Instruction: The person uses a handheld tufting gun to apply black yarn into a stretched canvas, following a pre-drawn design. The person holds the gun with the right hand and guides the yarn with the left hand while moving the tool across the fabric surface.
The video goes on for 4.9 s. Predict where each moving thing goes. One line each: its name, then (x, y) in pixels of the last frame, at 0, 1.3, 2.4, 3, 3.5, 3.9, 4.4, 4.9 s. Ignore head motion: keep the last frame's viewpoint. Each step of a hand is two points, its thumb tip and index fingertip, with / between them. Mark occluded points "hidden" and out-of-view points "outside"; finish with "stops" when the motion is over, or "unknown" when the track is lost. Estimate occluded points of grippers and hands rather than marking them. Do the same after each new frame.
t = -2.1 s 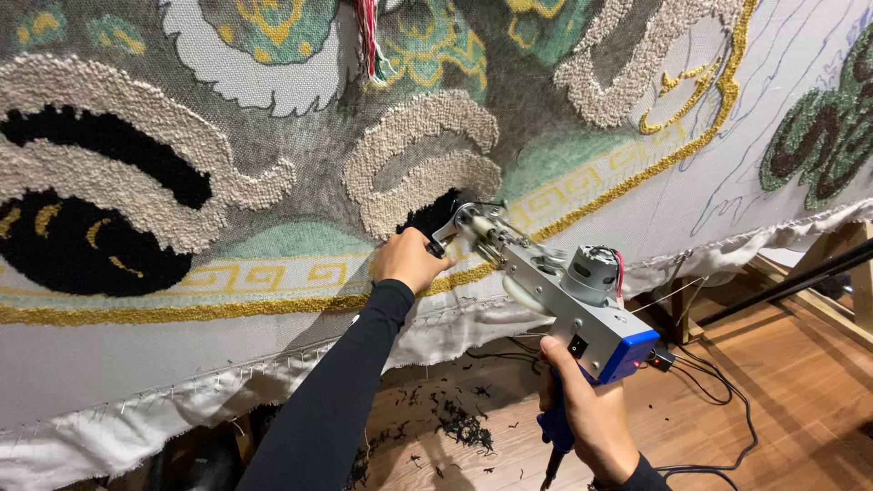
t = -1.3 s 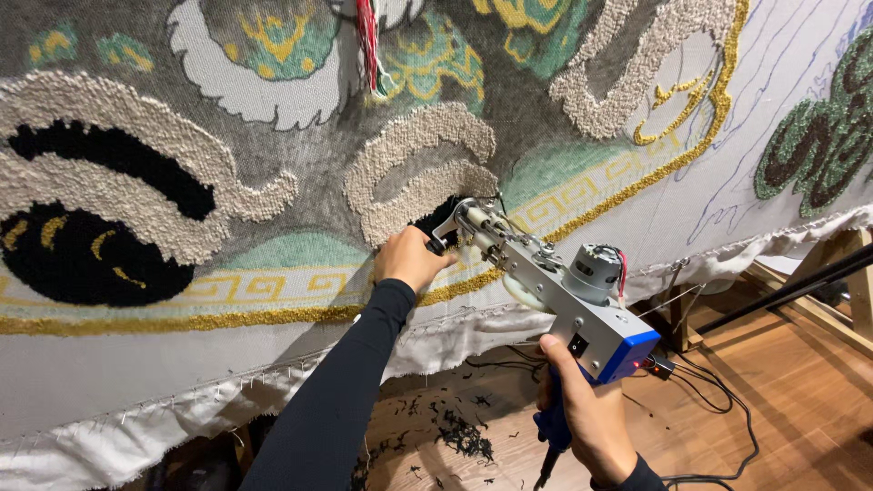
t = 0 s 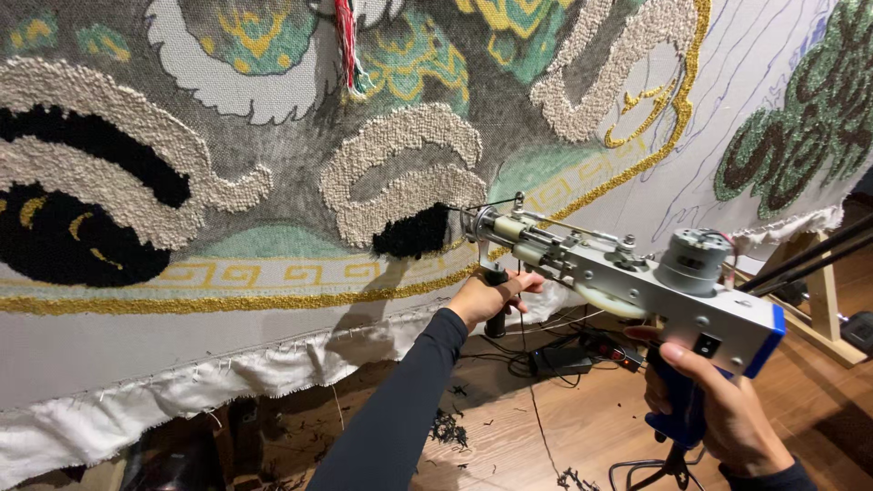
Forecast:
silver and blue tufting gun: (660, 297) (613, 292) (597, 285) (554, 298) (537, 304) (533, 306) (539, 299) (541, 295)
black yarn strand: (528, 366) (507, 374) (503, 367) (497, 360) (498, 353) hidden hidden hidden
left hand: (530, 279)/(540, 286) (513, 305)/(514, 311) (504, 293)/(501, 297) (468, 285)/(460, 296) (426, 273)/(406, 265) (426, 267)/(403, 263) (428, 260)/(404, 254) (427, 257)/(405, 253)
right hand: (668, 346)/(654, 357) (626, 330)/(622, 354) (602, 322)/(584, 331) (542, 334)/(545, 338) (518, 339)/(524, 350) (511, 339)/(519, 355) (516, 333)/(522, 350) (518, 327)/(524, 342)

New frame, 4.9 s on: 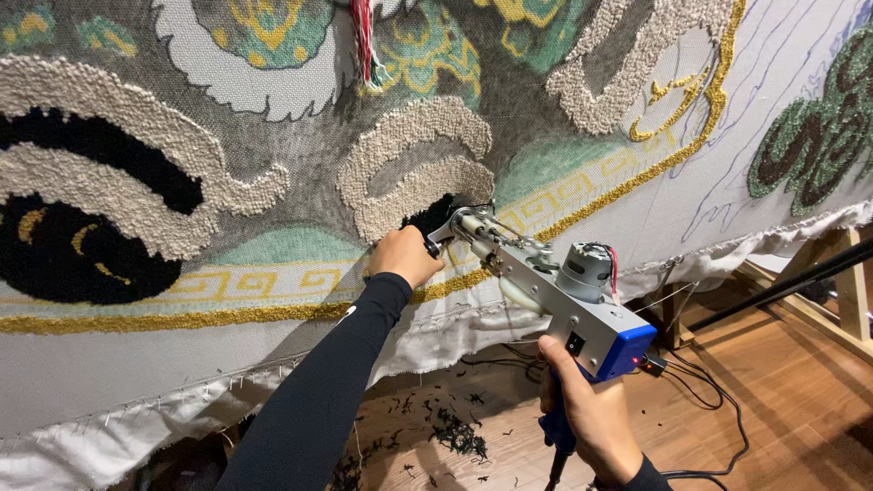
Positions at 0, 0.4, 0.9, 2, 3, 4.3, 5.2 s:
silver and blue tufting gun: (566, 306) (571, 303) (574, 302) (648, 287) (670, 294) (640, 285) (609, 289)
black yarn strand: hidden hidden (534, 323) (561, 359) (548, 383) (541, 379) (530, 371)
left hand: (441, 263)/(418, 259) (443, 257)/(419, 248) (447, 254)/(424, 243) (536, 277)/(524, 267) (535, 322)/(554, 314) (532, 310)/(539, 313) (513, 291)/(512, 303)
right hand: (545, 343)/(551, 360) (550, 341)/(552, 361) (554, 340)/(554, 355) (663, 348)/(664, 363) (707, 345)/(709, 377) (668, 326)/(642, 354) (617, 329)/(604, 342)

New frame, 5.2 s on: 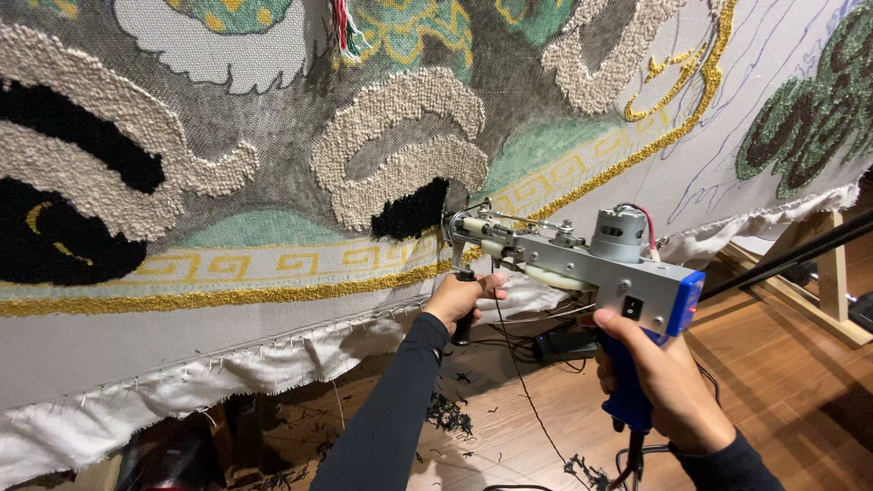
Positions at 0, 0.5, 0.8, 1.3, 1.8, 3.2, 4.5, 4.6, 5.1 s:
silver and blue tufting gun: (597, 274) (571, 285) (553, 301) (555, 283) (556, 278) (571, 273) stops
black yarn strand: (514, 357) (528, 353) (507, 358) hidden hidden (489, 311) (481, 315) (490, 311) (481, 333)
left hand: (500, 276)/(498, 289) (469, 290)/(439, 300) (410, 269)/(398, 267) (409, 254)/(398, 246) (411, 246)/(399, 240) (412, 232)/(402, 223) (418, 228)/(405, 221) stops
right hand: (604, 316)/(590, 329) (564, 330)/(568, 342) (542, 341)/(543, 356) (541, 325)/(543, 343) (542, 320)/(544, 337) (556, 314)/(557, 329) stops

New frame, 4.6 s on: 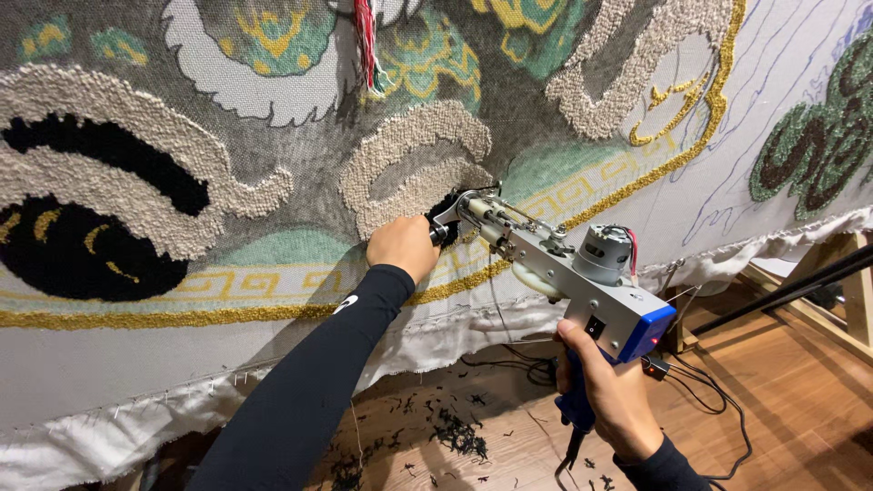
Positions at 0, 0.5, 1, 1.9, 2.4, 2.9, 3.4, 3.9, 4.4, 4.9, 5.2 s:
silver and blue tufting gun: (582, 292) (581, 289) (641, 280) (705, 278) (644, 291) (638, 290) (635, 289) (630, 290) (611, 294) (584, 299) (584, 299)
black yarn strand: (502, 325) (494, 347) (486, 368) (529, 366) (521, 383) (516, 387) (517, 386) (516, 387) (503, 379) (492, 376) (502, 369)
left hand: (435, 245)/(421, 240) (433, 246)/(418, 239) (519, 275)/(514, 256) (555, 269)/(558, 273) (536, 307)/(540, 310) (533, 312)/(535, 315) (535, 309)/(531, 314) (532, 308)/(528, 311) (515, 298)/(515, 302) (499, 291)/(497, 298) (497, 284)/(493, 288)
right hand: (566, 328)/(566, 338) (566, 328)/(564, 341) (651, 329)/(648, 348) (729, 333)/(673, 336) (677, 339)/(659, 360) (669, 334)/(663, 359) (666, 332)/(659, 352) (658, 334)/(654, 350) (623, 334)/(609, 346) (588, 338)/(582, 352) (585, 336)/(578, 352)

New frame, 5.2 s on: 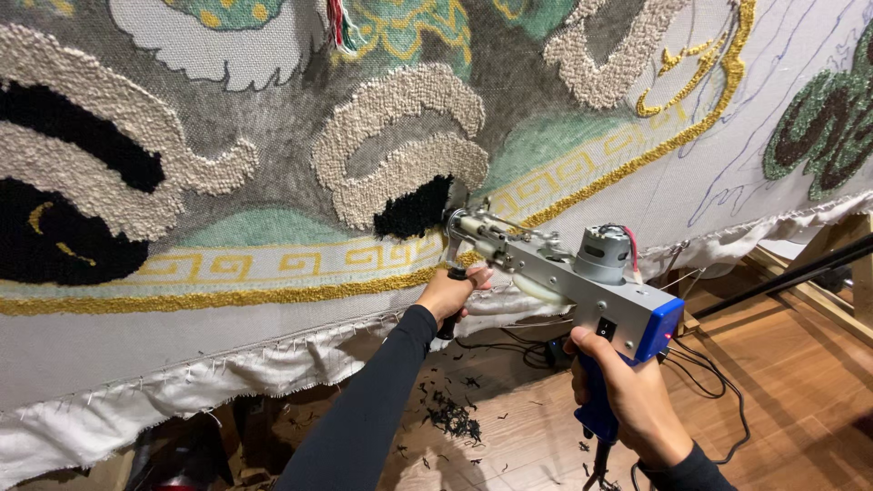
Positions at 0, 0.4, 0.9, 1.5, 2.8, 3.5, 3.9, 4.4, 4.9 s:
silver and blue tufting gun: (581, 291) (580, 287) (582, 279) (590, 271) (597, 265) (601, 266) (659, 264) (729, 288) (653, 301)
black yarn strand: (492, 362) (507, 353) (504, 346) (489, 325) (525, 323) (522, 336) (529, 351) (558, 376) (519, 386)
left hand: (488, 272)/(485, 276) (487, 268)/(485, 270) (487, 261)/(485, 265) (490, 251)/(488, 256) (491, 242)/(481, 245) (493, 243)/(486, 243) (531, 253)/(540, 258) (564, 271)/(565, 273) (536, 304)/(538, 306)
right hand: (581, 334)/(573, 351) (579, 331)/(571, 347) (580, 326)/(573, 340) (587, 316)/(575, 330) (594, 314)/(580, 334) (596, 316)/(591, 332) (688, 319)/(677, 354) (768, 353)/(710, 356) (687, 353)/(676, 386)

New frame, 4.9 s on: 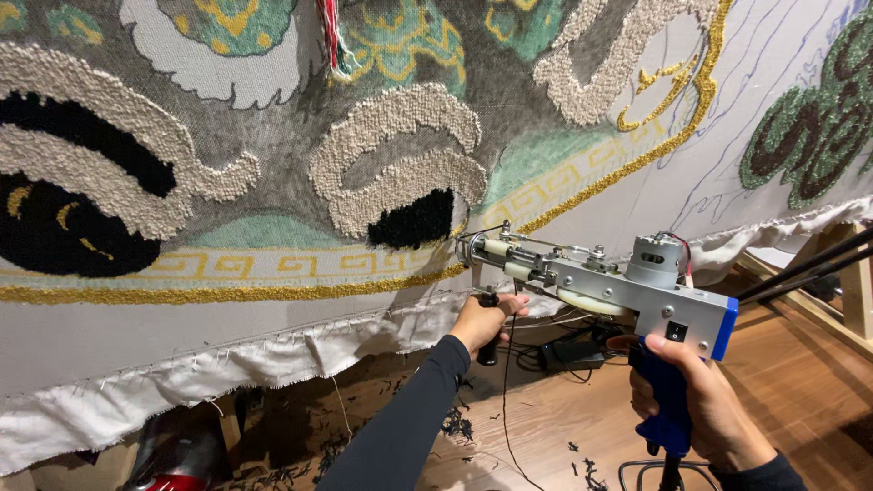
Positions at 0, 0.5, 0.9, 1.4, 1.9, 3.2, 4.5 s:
silver and blue tufting gun: (628, 293) (617, 291) (613, 287) (603, 285) (568, 286) (573, 279) (577, 262)
black yarn strand: (506, 376) (503, 376) (499, 377) (499, 371) (485, 362) (508, 280) (497, 293)
left hand: (522, 299)/(525, 301) (515, 298)/(518, 302) (512, 297)/(515, 301) (508, 288)/(506, 294) (485, 280)/(486, 288) (481, 259)/(482, 274) (481, 243)/(476, 258)
right hand: (655, 338)/(645, 369) (643, 332)/(637, 362) (639, 327)/(615, 353) (621, 326)/(601, 345) (570, 329)/(559, 342) (566, 318)/(558, 340) (570, 302)/(557, 323)

